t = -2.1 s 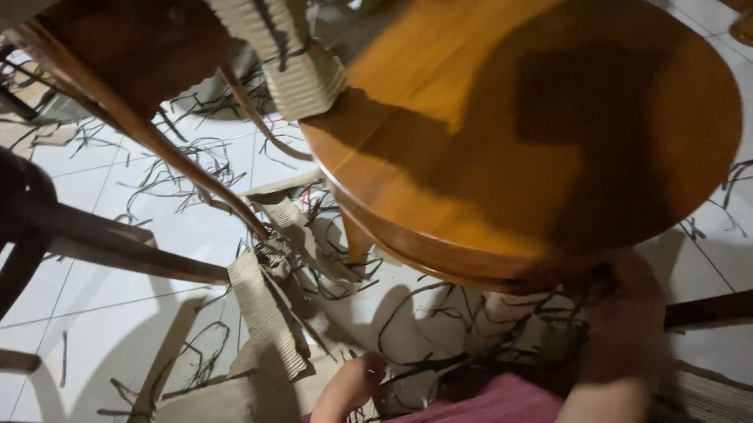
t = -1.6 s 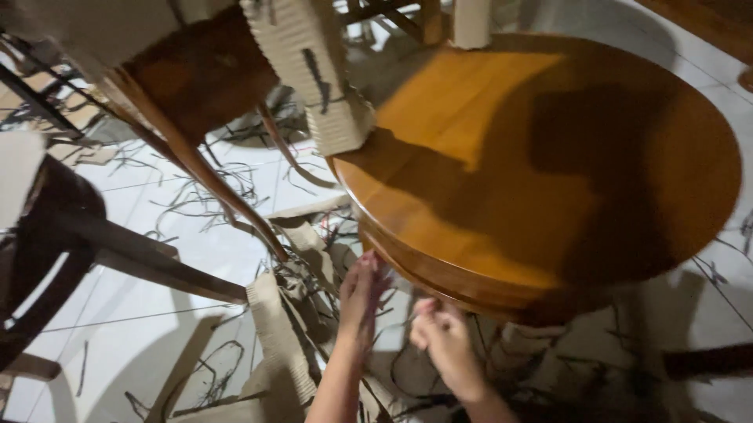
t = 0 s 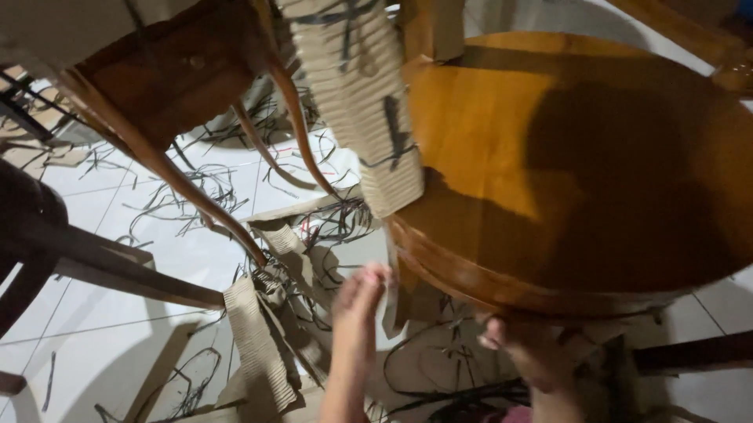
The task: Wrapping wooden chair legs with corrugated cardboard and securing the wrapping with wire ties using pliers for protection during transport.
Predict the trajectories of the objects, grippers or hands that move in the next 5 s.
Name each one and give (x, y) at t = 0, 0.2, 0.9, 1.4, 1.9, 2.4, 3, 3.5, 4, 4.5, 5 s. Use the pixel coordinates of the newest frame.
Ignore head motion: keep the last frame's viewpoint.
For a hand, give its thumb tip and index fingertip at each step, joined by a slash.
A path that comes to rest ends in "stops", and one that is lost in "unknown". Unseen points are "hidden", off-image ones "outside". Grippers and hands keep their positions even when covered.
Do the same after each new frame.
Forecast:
round wooden table: (576, 170) (562, 174) (531, 155) (488, 151) (491, 144) (491, 144) (503, 133) (490, 141) (482, 131) (497, 139) (476, 142)
corrugated cardboard strip: hidden hidden hidden hidden (349, 294) (349, 294) (353, 310) (341, 319) (330, 330) (328, 332) (310, 335)
black tie string: hidden (429, 299) hidden hidden hidden hidden hidden hidden hidden hidden (339, 278)
left hand: (382, 273)/(388, 270) (367, 189)/(393, 190) (389, 236)/(404, 231) (380, 280)/(391, 264) (393, 421)/(397, 406) (384, 360)/(380, 346) (382, 344)/(386, 338) (367, 353)/(359, 358) (359, 357)/(354, 362) (352, 354)/(348, 355) (359, 356)/(354, 358)
right hand: (530, 303)/(514, 292) (487, 297)/(478, 309) (540, 311)/(537, 315) (538, 284)/(540, 296) (391, 339)/(396, 337) (381, 349)/(386, 353) (438, 332)/(462, 330) (434, 313)/(462, 290) (447, 298)/(462, 281) (456, 328)/(477, 308) (362, 238)/(365, 244)

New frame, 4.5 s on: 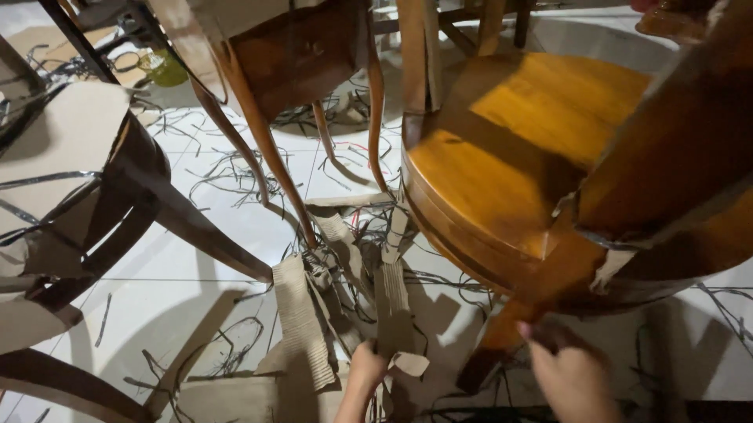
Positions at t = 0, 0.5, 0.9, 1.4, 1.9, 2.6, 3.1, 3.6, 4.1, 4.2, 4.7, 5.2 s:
round wooden table: (588, 165) (570, 164) (577, 173) (571, 167) (566, 177) stops
corrugated cardboard strip: (395, 317) (383, 316) (390, 320) (406, 345) (475, 365) (499, 333) (483, 327) (503, 334) (529, 325) (535, 327) (522, 326) (522, 324)
black tie string: hidden (414, 269) (424, 269) (410, 262) (496, 361) (506, 348) (482, 361) (535, 345) (503, 364) (497, 369) (502, 369) (503, 362)
left hand: (392, 349)/(385, 349) (400, 351)/(392, 353) (391, 372)/(389, 362) (386, 399)/(384, 384) (420, 369)/(434, 375) (490, 355)/(471, 315) (458, 354)/(459, 336) (472, 338)/(449, 316) (481, 344)/(485, 342) (480, 342)/(489, 351) (500, 374)/(504, 383) (490, 358)/(494, 368)
right hand: (515, 339)/(538, 323) (445, 235)/(442, 242) (444, 245)/(447, 255) (413, 230)/(413, 236) (510, 374)/(490, 361) (510, 329)/(511, 330) (490, 330)/(499, 335) (581, 364)/(580, 360) outside outside (511, 368)/(500, 378) (523, 356)/(520, 360)

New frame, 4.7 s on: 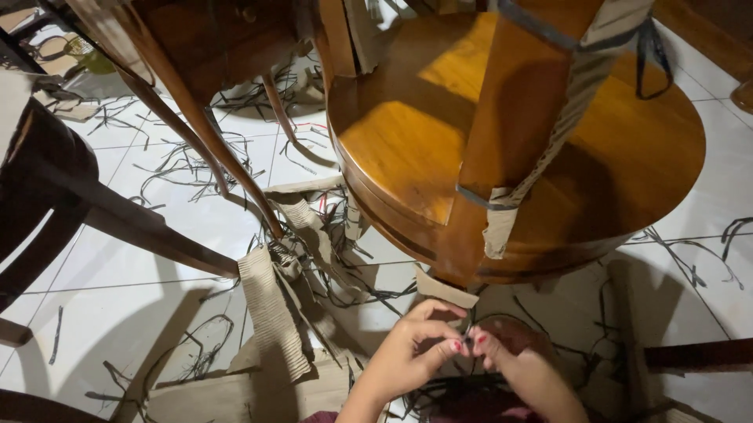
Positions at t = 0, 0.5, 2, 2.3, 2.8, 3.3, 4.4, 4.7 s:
corrugated cardboard strip: (447, 300) (447, 297) (440, 315) (435, 321) (434, 319) (434, 316) (440, 290) (449, 290)
black tie string: (468, 336) (469, 329) (447, 300) (445, 303) (442, 311) (440, 307) (445, 305) (441, 314)
left hand: (463, 342)/(467, 351) (453, 327)/(459, 337) (429, 296)/(428, 287) (423, 281)/(434, 273) (415, 279)/(411, 257) (404, 279)/(420, 277) (420, 337)/(427, 341) (437, 347)/(440, 349)
right hand: (478, 334)/(470, 345) (489, 321)/(486, 325) (466, 300)/(456, 290) (475, 287)/(479, 315) (469, 296)/(456, 278) (465, 300)/(461, 293) (439, 295)/(451, 292) (442, 304)/(440, 296)

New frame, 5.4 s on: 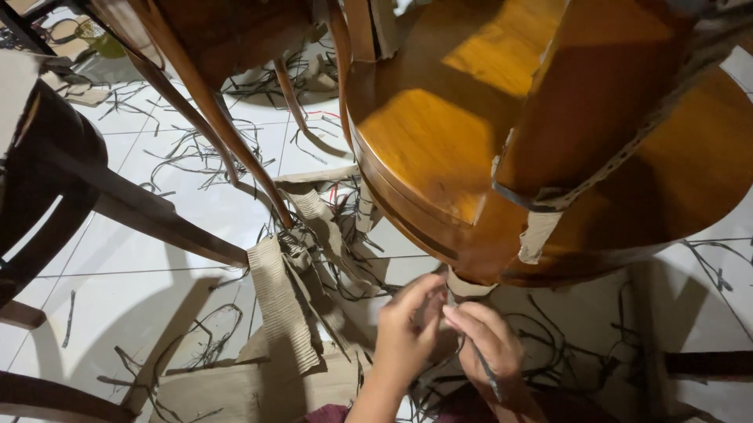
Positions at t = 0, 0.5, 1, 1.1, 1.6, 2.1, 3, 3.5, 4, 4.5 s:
black tie string: (461, 323) (466, 324) (472, 342) (481, 334) (487, 324) (468, 303) (453, 309) (457, 310) (465, 311) (465, 293)
left hand: (438, 300)/(445, 279) (454, 306)/(462, 305) (467, 316)/(481, 317) (474, 318)/(484, 319) (476, 319)/(477, 323) (468, 313)/(469, 322) (461, 332)/(463, 317) (411, 293)/(431, 308) (405, 275)/(417, 295) (402, 270)/(412, 291)
right hand: (456, 320)/(446, 311) (459, 340)/(458, 329) (482, 360)/(464, 352) (491, 359)/(470, 350) (489, 344)/(493, 336) (481, 319)/(474, 315) (469, 327)/(463, 323) (485, 332)/(481, 321) (512, 337)/(504, 344) (504, 300)/(493, 296)

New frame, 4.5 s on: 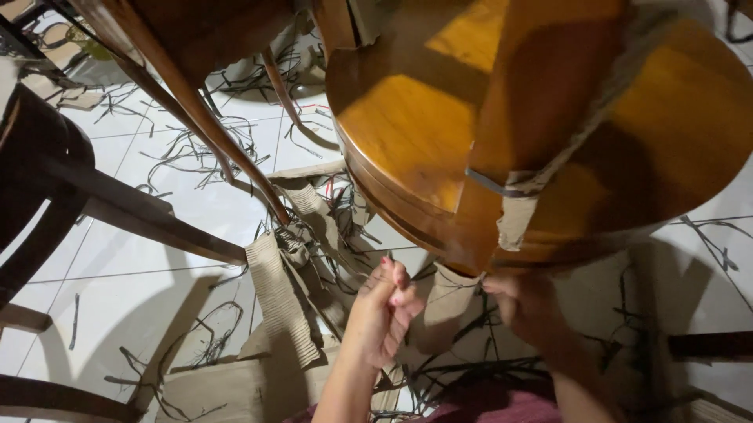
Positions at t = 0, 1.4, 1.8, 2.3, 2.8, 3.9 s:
black tie string: (459, 283) (461, 300) (466, 289) (463, 286) (463, 288) (455, 288)
left hand: (393, 262)/(403, 283) (461, 295)/(464, 291) (463, 298)/(464, 296) (453, 303)/(461, 294) (462, 301)/(458, 294) outside/(437, 411)
right hand: (500, 288)/(488, 285) (474, 312)/(470, 303) (473, 298)/(473, 289) (469, 303)/(465, 290) (471, 306)/(465, 296) (511, 326)/(513, 324)

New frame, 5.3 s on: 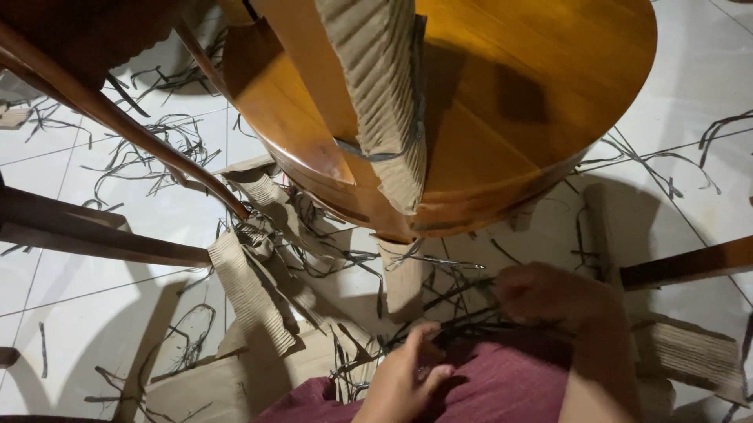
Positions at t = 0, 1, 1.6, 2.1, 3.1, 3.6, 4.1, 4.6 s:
black tie string: (471, 317) (418, 292) (437, 281) (384, 257) (428, 294) (422, 288) (423, 290) (420, 294)
left hand: (452, 371)/(440, 331) (371, 297)/(380, 299) (374, 289)/(384, 287) (353, 248)/(364, 254) (418, 296)/(428, 286) (416, 289)/(419, 298) (411, 296)/(414, 291) (412, 304)/(418, 308)
right hand: (506, 310)/(508, 311) (463, 295)/(466, 298) (488, 246)/(492, 249) (426, 250)/(433, 259) (433, 322)/(448, 331) (434, 309)/(442, 280) (434, 289)/(430, 288) (428, 293)/(424, 281)

